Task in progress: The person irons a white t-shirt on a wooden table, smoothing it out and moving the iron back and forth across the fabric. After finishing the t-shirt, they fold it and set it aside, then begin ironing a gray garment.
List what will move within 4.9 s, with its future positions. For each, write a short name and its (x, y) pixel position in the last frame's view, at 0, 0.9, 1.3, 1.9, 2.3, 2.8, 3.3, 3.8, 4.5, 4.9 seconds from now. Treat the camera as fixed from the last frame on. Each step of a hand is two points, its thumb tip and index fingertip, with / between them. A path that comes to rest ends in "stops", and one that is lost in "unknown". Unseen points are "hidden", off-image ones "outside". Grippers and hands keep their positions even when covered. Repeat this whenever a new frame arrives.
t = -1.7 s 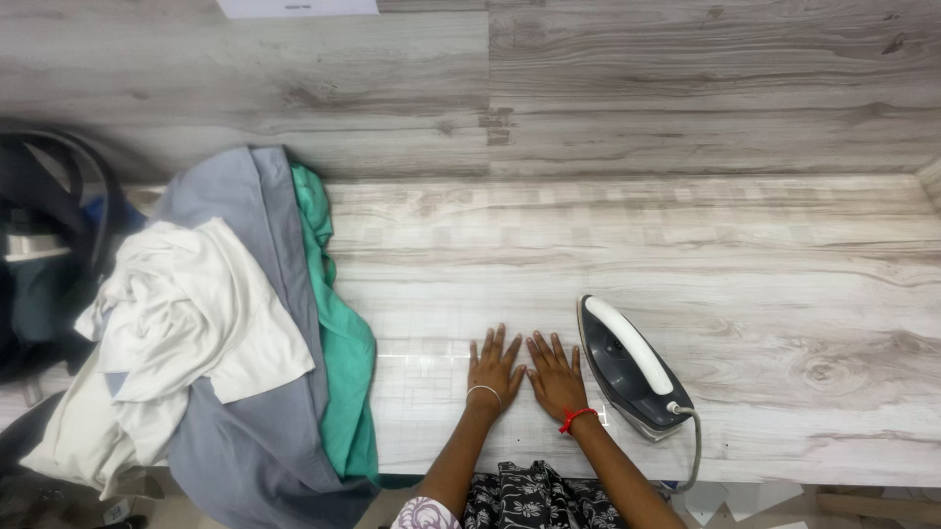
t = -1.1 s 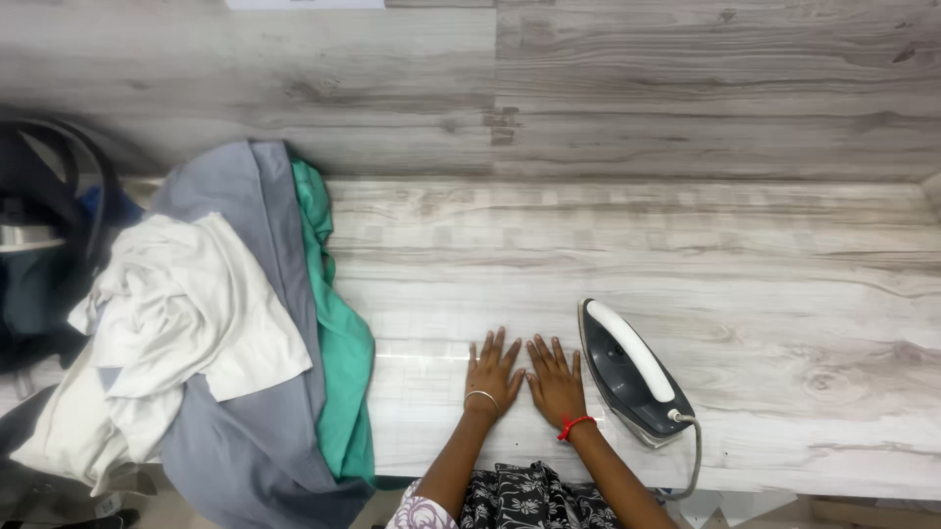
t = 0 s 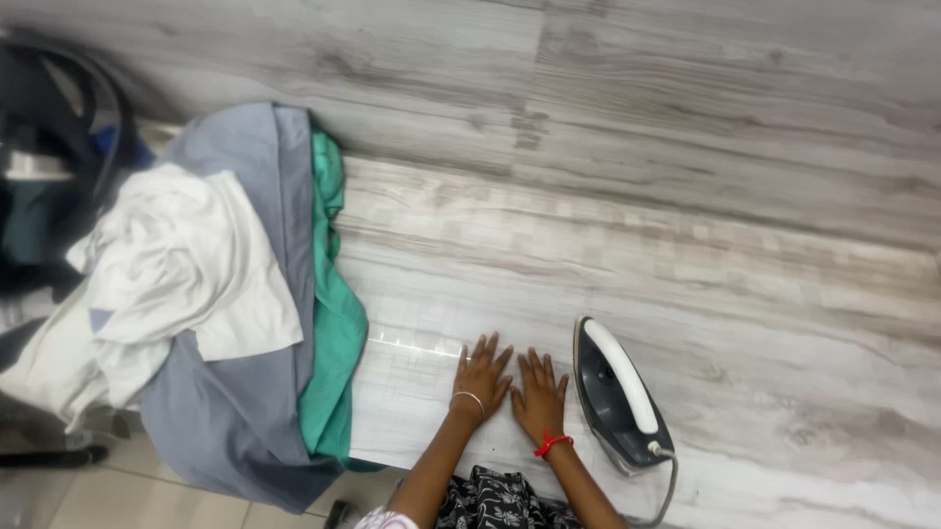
white t-shirt: (179, 262) (159, 258) (119, 271) (493, 282) (575, 263) (488, 308) (470, 314) (529, 335) (554, 315) (636, 175)
black and white iron: (619, 394) (619, 394) (619, 394) (619, 394) (619, 394) (619, 394) (653, 395) (739, 402) stops
left hand: (509, 378)/(510, 346) (272, 295)/(269, 287) (335, 301)/(349, 271) (477, 373)/(439, 313) (520, 311)/(522, 282) (410, 328)/(413, 307) (559, 411)/(552, 361) (569, 386)/(571, 354) (481, 360)/(492, 340) (508, 141)/(512, 133)
right hand: (514, 389)/(522, 356) (312, 349)/(313, 333) (300, 332)/(299, 320) (523, 278)/(511, 263) (567, 273)/(564, 260) (594, 342)/(600, 328) (641, 371)/(640, 339) (607, 340)/(613, 302) (642, 399)/(626, 364) (760, 185)/(754, 167)

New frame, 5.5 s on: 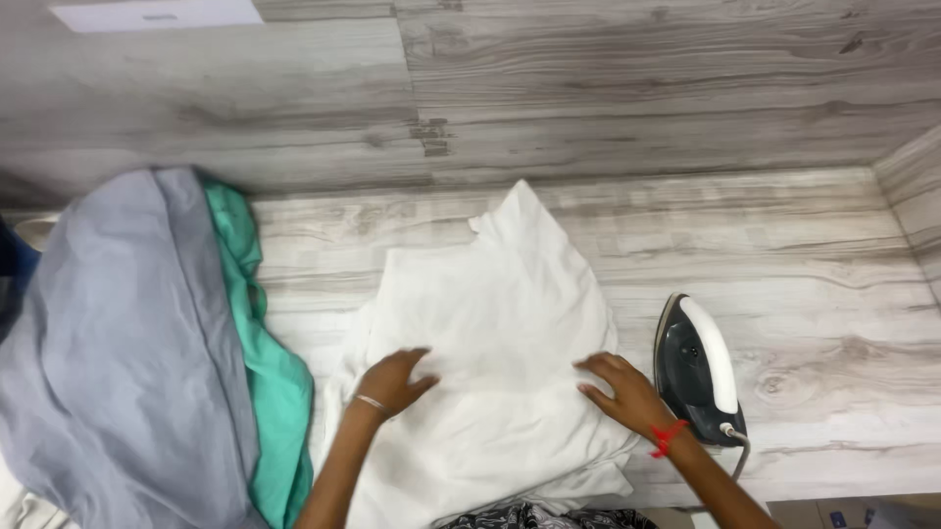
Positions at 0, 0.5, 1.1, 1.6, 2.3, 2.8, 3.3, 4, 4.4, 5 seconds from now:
white t-shirt: (485, 367) (478, 337) (466, 298) (451, 308) (462, 315) (502, 318) (502, 352) (489, 344) (447, 333) (449, 324)
left hand: (436, 379)/(426, 348) (421, 290)/(400, 260) (472, 388)/(452, 343) (499, 392)/(489, 355) (529, 395)/(484, 374) (504, 425)/(481, 401) (438, 466)/(423, 453) (408, 286)/(388, 276) (278, 259)/(255, 253) (420, 322)/(399, 288)
right hand: (579, 390)/(577, 366) (571, 284)/(570, 261) (638, 357)/(631, 344) (583, 364)/(585, 352) (562, 365)/(559, 338) (583, 333)/(583, 301) (568, 417)/(576, 392) (501, 281)/(500, 251) (523, 248)/(525, 220) (552, 333)/(570, 305)

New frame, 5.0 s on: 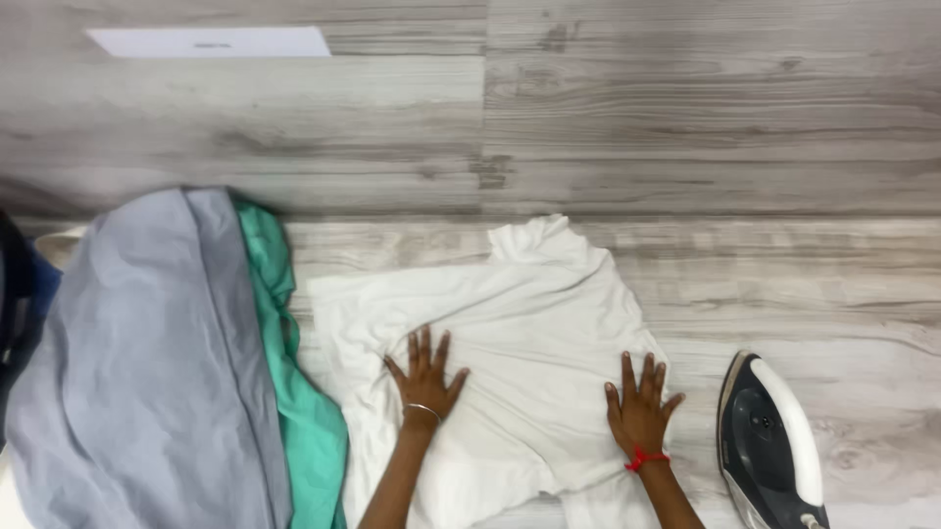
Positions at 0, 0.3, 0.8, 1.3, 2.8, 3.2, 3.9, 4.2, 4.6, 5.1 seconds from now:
white t-shirt: (500, 375) (508, 379) (538, 408) (580, 471) (561, 464) (578, 494) (569, 476) stops
black and white iron: (770, 444) (770, 444) (770, 444) (771, 440) (660, 489) (656, 466) (668, 456) (663, 421) (674, 416) (676, 440)
left hand: (468, 371)/(445, 333) (490, 390)/(469, 348) (501, 420)/(489, 379) outside/(635, 497) outside/(691, 525) outside (573, 495)/(536, 459) (574, 495)/(529, 463) (582, 512)/(542, 476) (474, 496)/(436, 470)
right hand: (608, 385)/(627, 355) (618, 327)/(635, 298) (647, 514)/(645, 479) (769, 419)/(798, 387) (639, 506)/(618, 473) (628, 462)/(624, 422) (646, 460)/(628, 425) (637, 403)/(649, 367) (654, 391)/(671, 360) (646, 431)/(642, 395)

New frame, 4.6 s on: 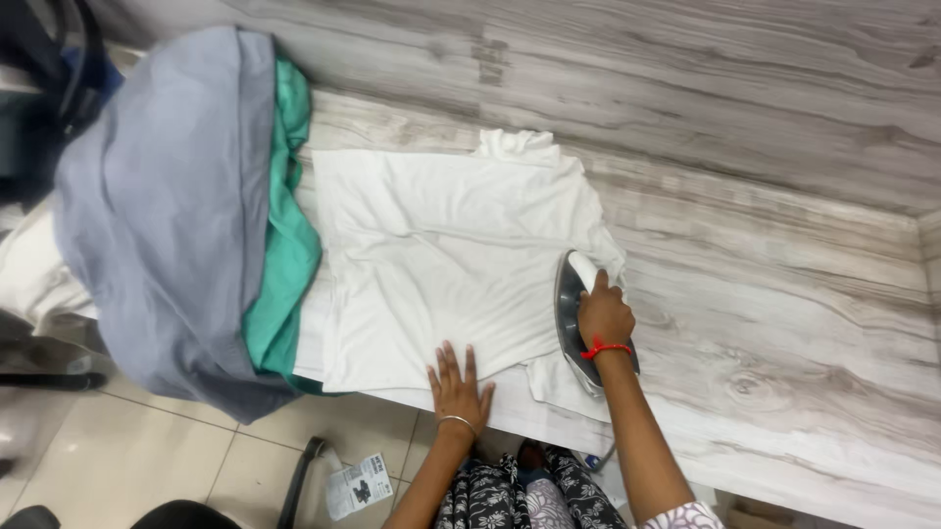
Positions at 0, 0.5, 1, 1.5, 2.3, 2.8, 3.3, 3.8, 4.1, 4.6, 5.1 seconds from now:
black and white iron: (593, 319) (584, 326) (550, 329) (547, 326) (598, 340) (499, 325) (476, 339) (454, 339) (449, 316) (432, 336) (478, 353)
left hand: (491, 380)/(466, 344) (404, 346)/(379, 316) (403, 342)/(376, 312) (397, 343)/(372, 314) (421, 365)/(385, 331) (432, 374)/(381, 330) (437, 387)/(373, 331) (401, 369)/(352, 339) (402, 392)/(362, 355) (398, 388)/(379, 342) (392, 394)/(367, 355)
right hand: (581, 293)/(603, 271) (561, 313)/(567, 285) (529, 334)/(519, 308) (525, 322)/(521, 293) (578, 343)/(569, 310) (468, 323)/(467, 294) (451, 359)/(436, 335) (432, 359)/(416, 334) (417, 302)/(429, 277) (403, 320)/(416, 291) (456, 340)/(474, 306)

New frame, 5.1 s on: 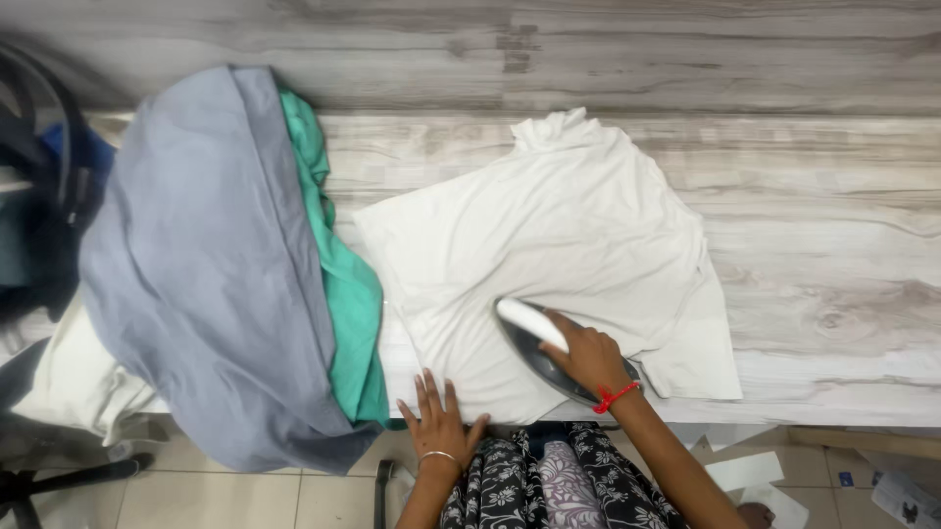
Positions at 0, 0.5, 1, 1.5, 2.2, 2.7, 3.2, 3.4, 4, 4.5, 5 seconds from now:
black and white iron: (565, 354) (605, 355) (598, 335) (547, 320) (533, 336) (507, 321) (471, 314) (458, 284) (414, 258) (486, 272) (562, 305)
left hand: (485, 415)/(444, 381) (508, 377)/(478, 354) (472, 350)/(431, 314) (473, 346)/(435, 309) (413, 279)/(386, 250) (436, 341)/(406, 312) (442, 341)/(401, 311) stops
right hand: (541, 347)/(547, 308) (592, 338)/(612, 315) (583, 319)/(604, 300) (532, 306)/(548, 283) (514, 334)/(523, 302) (486, 323)/(486, 289) (451, 311)/(446, 280) (440, 268)/(454, 244) (394, 246)/(409, 226) (467, 266)/(471, 237) (557, 290)/(570, 263)

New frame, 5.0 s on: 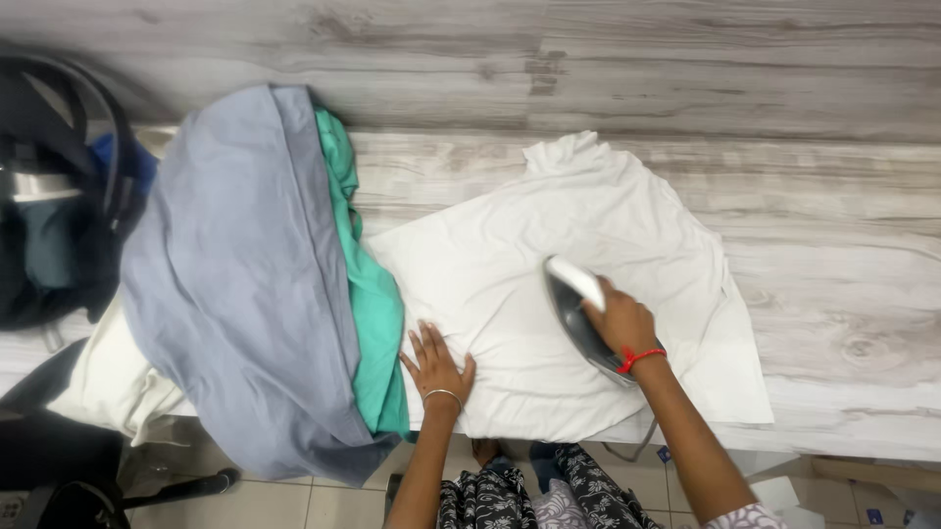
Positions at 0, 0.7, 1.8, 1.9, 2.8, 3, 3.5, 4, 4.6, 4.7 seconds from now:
white t-shirt: (566, 294) (575, 292) (631, 307) (637, 308) (614, 309) (597, 322) stops
black and white iron: (591, 319) (626, 342) (727, 305) (737, 297) (689, 287) (669, 292) (634, 270) (609, 262) (589, 274) (588, 274)
left hand: (468, 356)/(427, 325) (511, 355)/(479, 314) (536, 325)/(513, 286) (548, 333)/(521, 293) (552, 315)/(526, 277) (545, 328)/(513, 293) (537, 335)/(503, 300) stops
right hand: (586, 304)/(599, 278) (609, 331)/(616, 300) (729, 282)/(749, 264) (735, 273)/(755, 258) (679, 266)/(692, 246) (655, 288)/(651, 259) (620, 259)/(623, 232) (595, 244)/(608, 225) (572, 261)/(581, 239) (574, 255)/(586, 238)

